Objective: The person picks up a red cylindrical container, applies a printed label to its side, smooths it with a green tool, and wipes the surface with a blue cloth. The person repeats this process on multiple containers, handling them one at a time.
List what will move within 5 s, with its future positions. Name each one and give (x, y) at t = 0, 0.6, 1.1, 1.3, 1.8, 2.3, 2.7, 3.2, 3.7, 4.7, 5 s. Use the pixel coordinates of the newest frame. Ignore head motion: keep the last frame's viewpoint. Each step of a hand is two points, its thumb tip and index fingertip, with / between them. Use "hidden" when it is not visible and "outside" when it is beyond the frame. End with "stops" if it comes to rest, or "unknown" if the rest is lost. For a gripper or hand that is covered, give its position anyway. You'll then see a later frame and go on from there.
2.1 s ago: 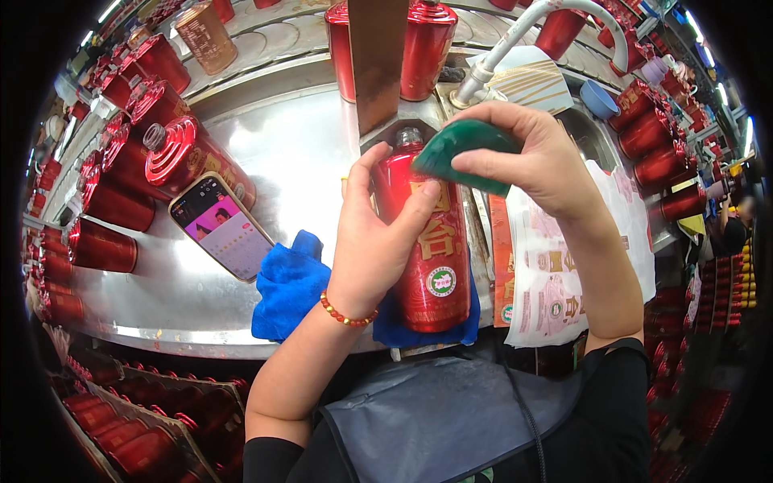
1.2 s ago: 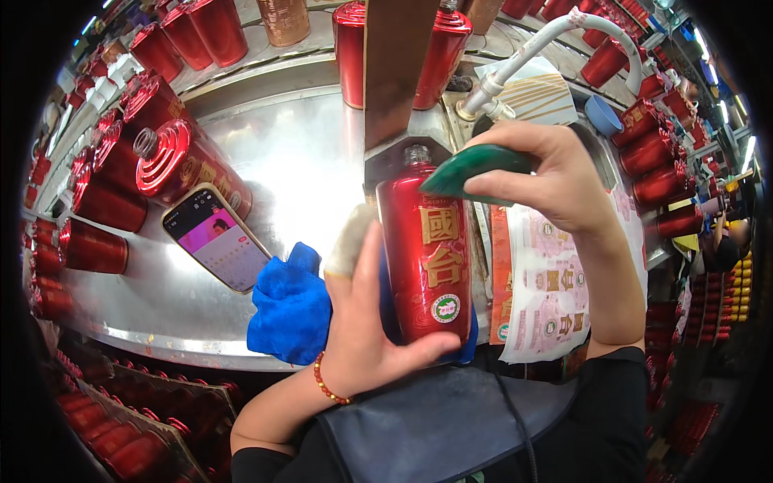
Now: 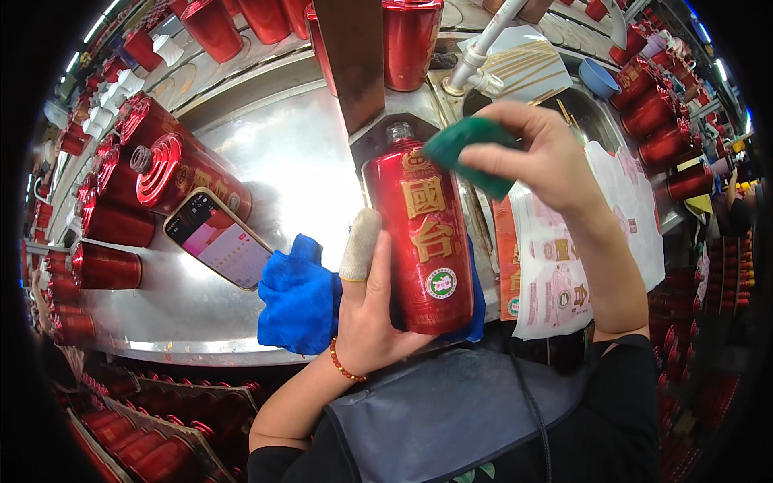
green plastic scraper: (469, 147) (505, 174) (500, 218) (517, 195) (494, 295) (533, 300) (434, 351) (426, 365) (493, 237) (470, 355) (585, 251)
blue wiping cloth: (298, 297) (298, 297) (298, 297) (298, 297) (298, 297) (298, 297) (298, 297) (298, 297) (298, 297) (319, 301) (412, 183)
left hand: (444, 310)/(378, 225) (443, 311)/(382, 222) (436, 312)/(379, 223) (441, 305)/(376, 216) (450, 303)/(375, 204) (455, 300)/(377, 210) (444, 297)/(384, 223) (442, 308)/(379, 222) (437, 320)/(379, 227) (343, 322)/(326, 289) (461, 253)/(484, 208)
right hand: (469, 159)/(462, 143) (493, 180)/(490, 163) (494, 215)/(494, 197) (507, 207)/(504, 184) (501, 298)/(492, 288) (511, 308)/(507, 289) (471, 345)/(434, 332) (457, 346)/(431, 336) (488, 241)/(484, 217) (491, 346)/(476, 348) (564, 260)/(578, 240)

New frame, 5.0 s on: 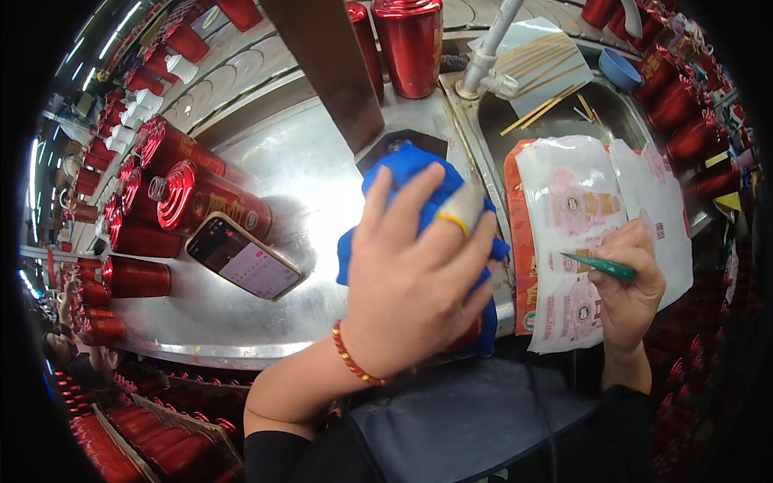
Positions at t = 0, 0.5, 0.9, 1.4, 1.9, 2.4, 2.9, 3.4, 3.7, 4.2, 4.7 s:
red bottle with gold lettering: (449, 272) (449, 272) (449, 272) (449, 272) (430, 248) stops
green plastic scraper: (601, 266) (590, 273) (574, 244) (472, 217) (458, 234) (473, 234) (457, 197) (490, 121) (445, 346) (523, 191) (497, 225)
blue wiping cloth: (417, 199) (438, 285) (431, 283) (311, 316) (299, 321) stops
left hand: (470, 268)/(492, 223) (472, 361)/(489, 343) (456, 362)/(464, 345) (359, 363)/(323, 312) (472, 342)/(389, 231) (469, 327)/(387, 232) (475, 327)/(393, 232) unknown
right hand: (579, 276)/(594, 254) (571, 282)/(587, 259) (555, 262)/(568, 236) (481, 237)/(467, 215) (487, 248)/(456, 226) (492, 236)/(461, 209) (477, 180)/(451, 160) (479, 151)/(470, 128) (476, 328)/(450, 326) (507, 220)/(505, 202) (485, 235)/(482, 210)

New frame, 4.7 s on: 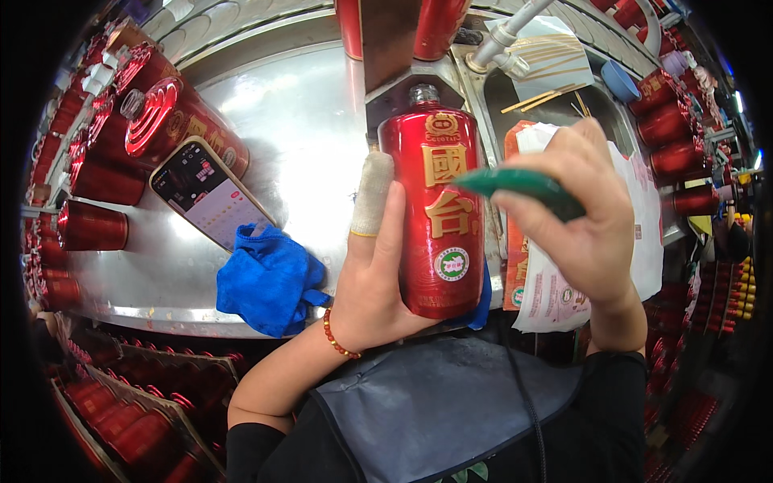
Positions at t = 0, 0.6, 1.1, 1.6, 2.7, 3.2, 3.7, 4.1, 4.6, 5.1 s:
green plastic scraper: (519, 187) (504, 166) (507, 136) (482, 192) (502, 286) (486, 292) (480, 278) (444, 320) (519, 239) (535, 202)
left hand: (455, 291)/(388, 173) (458, 297)/(391, 176) (459, 294)/(392, 174) (454, 296)/(397, 183) (447, 293)/(377, 186) (447, 279)/(424, 199) (446, 280)/(406, 191) (446, 278)/(402, 190) (447, 295)/(393, 188) (434, 298)/(377, 194)
right hand: (503, 196)/(507, 169) (494, 192)/(494, 162) (492, 165)/(488, 135) (496, 200)/(479, 172) (496, 310)/(492, 293) (498, 313)/(485, 285) (481, 299)/(461, 274) (489, 288)/(467, 278) (505, 258)/(509, 234) (507, 235)/(511, 213)

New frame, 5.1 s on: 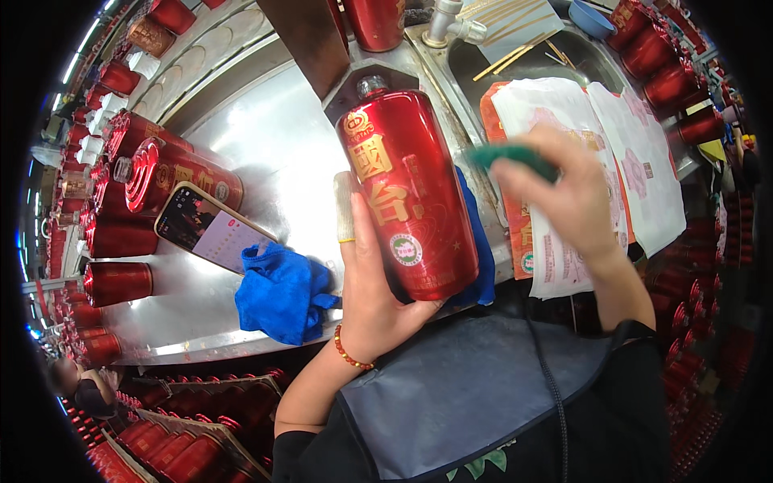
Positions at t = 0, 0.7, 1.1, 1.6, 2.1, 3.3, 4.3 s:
red bottle with gold lettering: (408, 193) (396, 195) (393, 194) (391, 196) (390, 197) (412, 194) (411, 192)
green plastic scraper: (513, 161) (536, 248) (655, 158) (664, 190) (651, 156) (616, 120) (480, 223)
translucent printed label: (635, 173) (635, 173) (635, 173) (627, 175) (627, 165) (590, 102) (417, 222)
left hand: (442, 281)/(352, 192) (434, 288)/(339, 201) (422, 280)/(354, 202) (423, 282)/(335, 208) (422, 285)/(336, 211) (458, 269)/(351, 177) (422, 216)/(354, 155)
right hand: (493, 202)/(492, 178) (534, 262)/(527, 216) (639, 117)/(635, 146) (639, 170)/(649, 165) (625, 145)/(629, 127) (587, 75)/(582, 67) (421, 167)/(425, 155)

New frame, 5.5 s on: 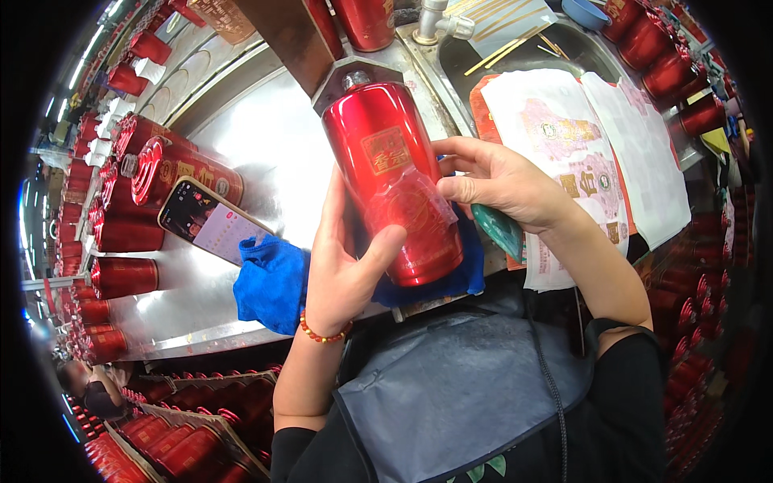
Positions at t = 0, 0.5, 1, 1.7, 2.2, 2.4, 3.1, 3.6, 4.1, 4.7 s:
green plastic scraper: (499, 229) (512, 257) (503, 263) (501, 259) (519, 224) (511, 215) (492, 224) (508, 228) (505, 240) (498, 233)
translucent printed label: (405, 193) (404, 195) (404, 188) (413, 190) (421, 184) (411, 186) (410, 184) (414, 184) (412, 184) (398, 185)
left hand: (403, 228)/(350, 156) (363, 223)/(309, 162) (407, 232)/(365, 168) (432, 233)/(394, 169) (432, 234)/(350, 154) (392, 172)/(329, 121) (392, 136)/(337, 103) (365, 168)/(334, 133) (373, 203)/(344, 148) (387, 223)/(344, 153)
right hand: (435, 183)/(418, 153) (457, 200)/(446, 202) (455, 199)/(447, 185) (440, 190)/(450, 173) (466, 170)/(462, 145) (454, 157)/(449, 130) (429, 171)/(424, 135) (447, 178)/(432, 150) (448, 200)/(431, 160) (440, 195)/(422, 158)

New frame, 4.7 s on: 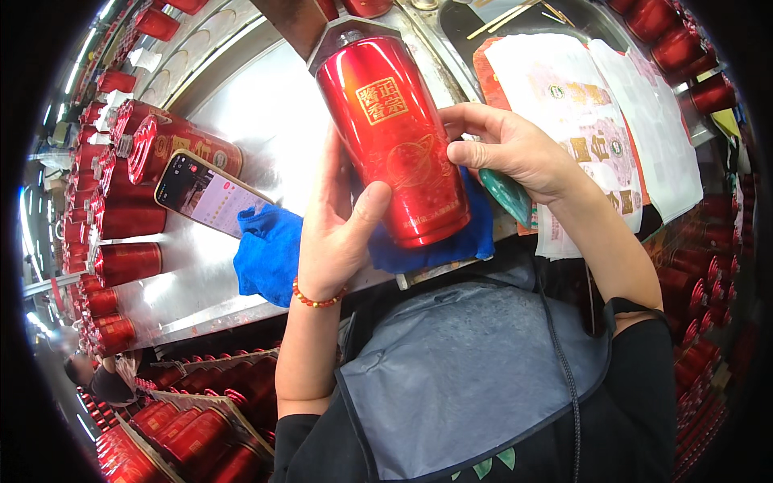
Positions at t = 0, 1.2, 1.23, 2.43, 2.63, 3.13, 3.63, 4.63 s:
red bottle with gold lettering: (393, 140) (393, 142) (394, 141) (403, 136) (398, 139) (406, 136) (401, 136) (409, 134)
green plastic scraper: (507, 196) (460, 153) (466, 151) (495, 247) (532, 180) (535, 162) (538, 163) (531, 166)
translucent printed label: (400, 145) (404, 155) (404, 153) (414, 140) (411, 144) (423, 138) (419, 139) (428, 140)
left hand: (388, 183)/(343, 116) (447, 252)/(325, 125) (447, 248)/(327, 127) (445, 226)/(336, 118) (441, 237)/(327, 117) (402, 172)/(344, 110) (392, 179)/(338, 113) (394, 144)/(365, 103)
right hand: (444, 154)/(425, 119) (476, 105)/(459, 84) (474, 119)/(460, 97) (513, 243)/(494, 227) (521, 196)/(520, 171) (521, 185)/(525, 152) (527, 182)/(533, 149) (521, 184)/(525, 148)

